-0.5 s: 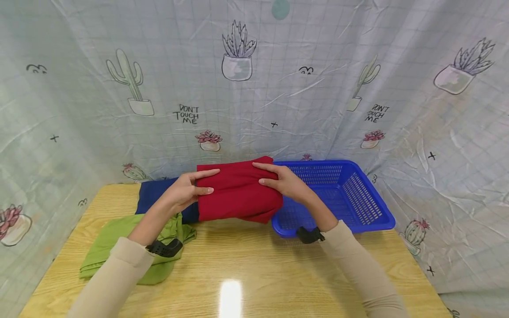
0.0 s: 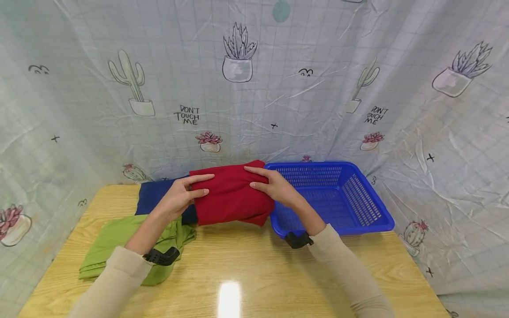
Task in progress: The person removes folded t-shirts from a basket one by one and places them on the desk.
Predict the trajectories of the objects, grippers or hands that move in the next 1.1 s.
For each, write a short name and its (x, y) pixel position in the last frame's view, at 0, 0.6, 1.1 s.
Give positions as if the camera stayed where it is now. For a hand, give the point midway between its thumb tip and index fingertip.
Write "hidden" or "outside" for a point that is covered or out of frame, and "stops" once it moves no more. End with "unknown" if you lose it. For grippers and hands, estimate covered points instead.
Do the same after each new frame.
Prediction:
folded red t-shirt: (231, 193) (223, 201) (216, 222)
left hand: (209, 183) (203, 185) (198, 207)
right hand: (244, 177) (237, 185) (231, 207)

